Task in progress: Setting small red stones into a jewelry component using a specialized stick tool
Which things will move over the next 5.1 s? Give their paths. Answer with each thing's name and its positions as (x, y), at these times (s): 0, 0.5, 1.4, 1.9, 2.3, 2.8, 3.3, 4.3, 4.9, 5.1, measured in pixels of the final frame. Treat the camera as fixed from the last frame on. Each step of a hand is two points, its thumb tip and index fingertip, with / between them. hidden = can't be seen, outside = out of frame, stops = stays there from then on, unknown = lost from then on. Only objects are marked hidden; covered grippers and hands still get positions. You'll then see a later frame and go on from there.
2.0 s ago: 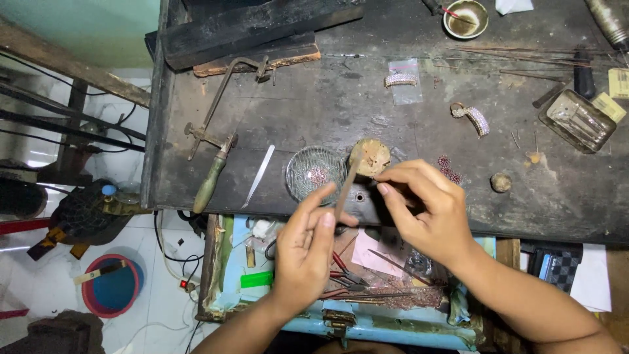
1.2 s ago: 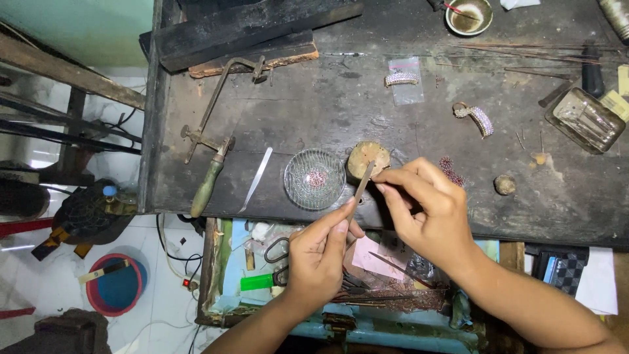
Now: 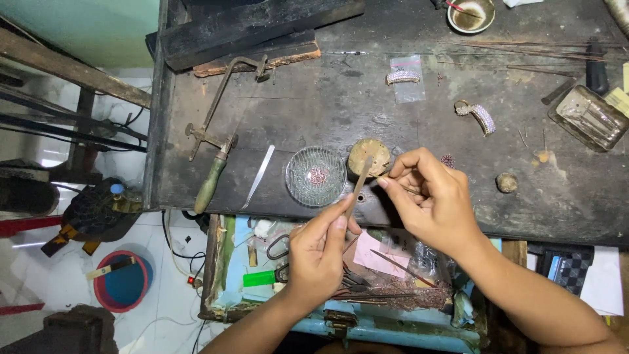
slim flat metal file: (357, 190) (361, 192) (367, 173) (352, 157) (300, 164) (292, 157) (336, 183) (349, 185) (330, 174) (346, 193)
tiny metal jewelry component: (378, 177) (378, 177) (378, 177) (375, 184) (395, 194) hidden hidden hidden hidden hidden
tiny metal jewelry component: hidden hidden hidden hidden hidden (405, 204) (396, 203) (369, 219) (371, 202) (375, 183)
left hand: (344, 223)/(351, 195) (350, 223)/(357, 199) (351, 204)/(367, 182) (353, 198)/(363, 184) (307, 185)/(317, 183) (302, 182)/(313, 174) (349, 213)/(355, 206) (360, 216)/(365, 214) (329, 207)/(345, 187) (327, 220)/(340, 193)
right hand: (382, 182)/(396, 181) (383, 181)/(397, 183) (389, 178)/(392, 178) (384, 183)/(388, 180) (408, 191)/(400, 189) (417, 208)/(413, 205) (408, 204)/(399, 200) (381, 218)/(376, 218) (377, 201)/(372, 199) (383, 187)/(381, 180)

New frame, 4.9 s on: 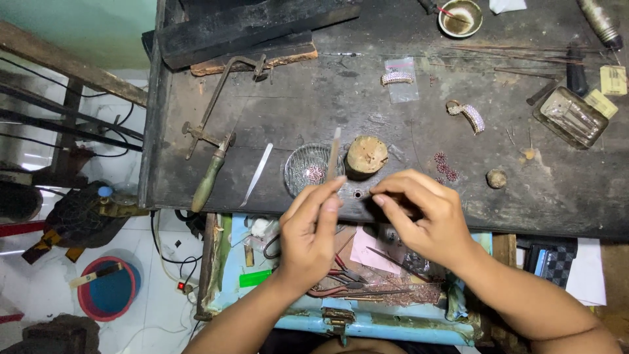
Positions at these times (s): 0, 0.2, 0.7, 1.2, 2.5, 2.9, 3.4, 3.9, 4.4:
slim flat metal file: (331, 167) (347, 187) (353, 196) (361, 178) (356, 188) (362, 178) (362, 177) (357, 179) (367, 174)
tiny metal jewelry component: (371, 195) (374, 176) (372, 175) (373, 176) (378, 173) stops
left hand: (331, 199)/(346, 180) (329, 213)/(341, 187) (336, 227)/(348, 202) (348, 210)/(358, 187) (340, 219)/(350, 194) (346, 209)/(357, 183) (346, 205)/(358, 180) (348, 210)/(355, 186) (352, 205)/(363, 181)
right hand: (377, 194)/(372, 192) (382, 180)/(380, 174) (380, 179)/(375, 172) (383, 178)/(376, 171) (383, 177)/(402, 176) (383, 178)/(403, 176) (384, 176)/(401, 174) (383, 177)/(397, 174) (383, 176)/(396, 170)

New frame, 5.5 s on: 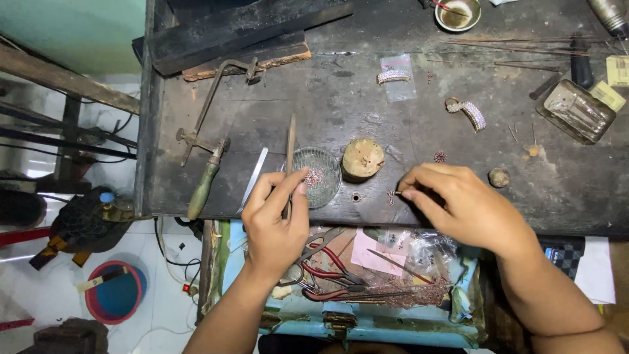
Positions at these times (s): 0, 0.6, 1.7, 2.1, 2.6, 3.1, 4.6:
slim flat metal file: (290, 157) (290, 158) (339, 196) (353, 199) (353, 199) (355, 190) (358, 182)
tiny metal jewelry component: hidden (398, 189) (383, 183) (369, 178) (367, 180) (368, 179) (372, 176)
left hand: (299, 185)/(305, 169) (298, 185)/(309, 175) (326, 231)/(326, 192) (339, 233)/(349, 205) (338, 233)/(348, 207) (344, 224)/(350, 198) (346, 214)/(355, 187)
right hand: (405, 192)/(405, 193) (406, 190)/(403, 185) (394, 186)/(387, 180) (378, 182)/(372, 175) (374, 181)/(373, 176) (376, 179)/(373, 175) (379, 178)/(391, 183)

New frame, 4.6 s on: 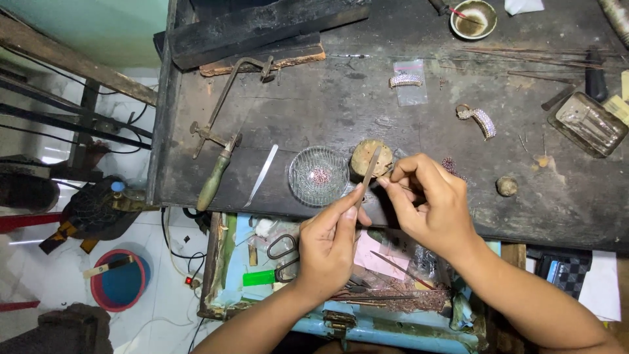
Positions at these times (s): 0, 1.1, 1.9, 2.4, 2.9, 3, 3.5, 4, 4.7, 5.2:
slim flat metal file: (366, 182) (345, 195) (371, 185) (353, 166) (304, 153) (305, 154) (308, 158) (360, 192) (355, 186) (355, 190)
tiny metal jewelry component: (379, 177) (381, 177) (383, 175) (367, 204) (405, 197) (404, 200) hidden hidden hidden hidden
tiny metal jewelry component: hidden hidden hidden hidden hidden hidden (402, 202) (376, 225) (370, 226) (370, 225)
left hand: (353, 212)/(363, 187) (332, 227)/(337, 199) (356, 218)/(366, 192) (353, 202)/(362, 200) (307, 183)/(319, 171) (308, 184)/(320, 172) (312, 187)/(325, 177) (372, 230)/(375, 217) (362, 228)/(365, 223) (361, 228)/(363, 219)
right hand: (386, 179)/(399, 184) (386, 182)/(399, 184) (386, 181)/(398, 179) (378, 204)/(379, 196) (416, 198)/(412, 195) (416, 203)/(412, 200) (412, 204)/(410, 202) (388, 232)/(380, 225) (378, 232)/(376, 223) (379, 233)/(377, 224)

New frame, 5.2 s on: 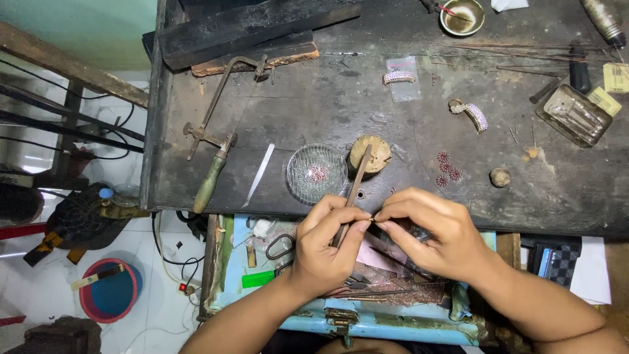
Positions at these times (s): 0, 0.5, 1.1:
tiny metal jewelry component: (372, 219) (372, 220) (382, 169)
left hand: (363, 222)/(365, 213) (363, 223)/(366, 214) (331, 223)/(341, 199)
right hand: (381, 226)/(379, 217) (381, 222)/(382, 219) (392, 172)/(389, 167)

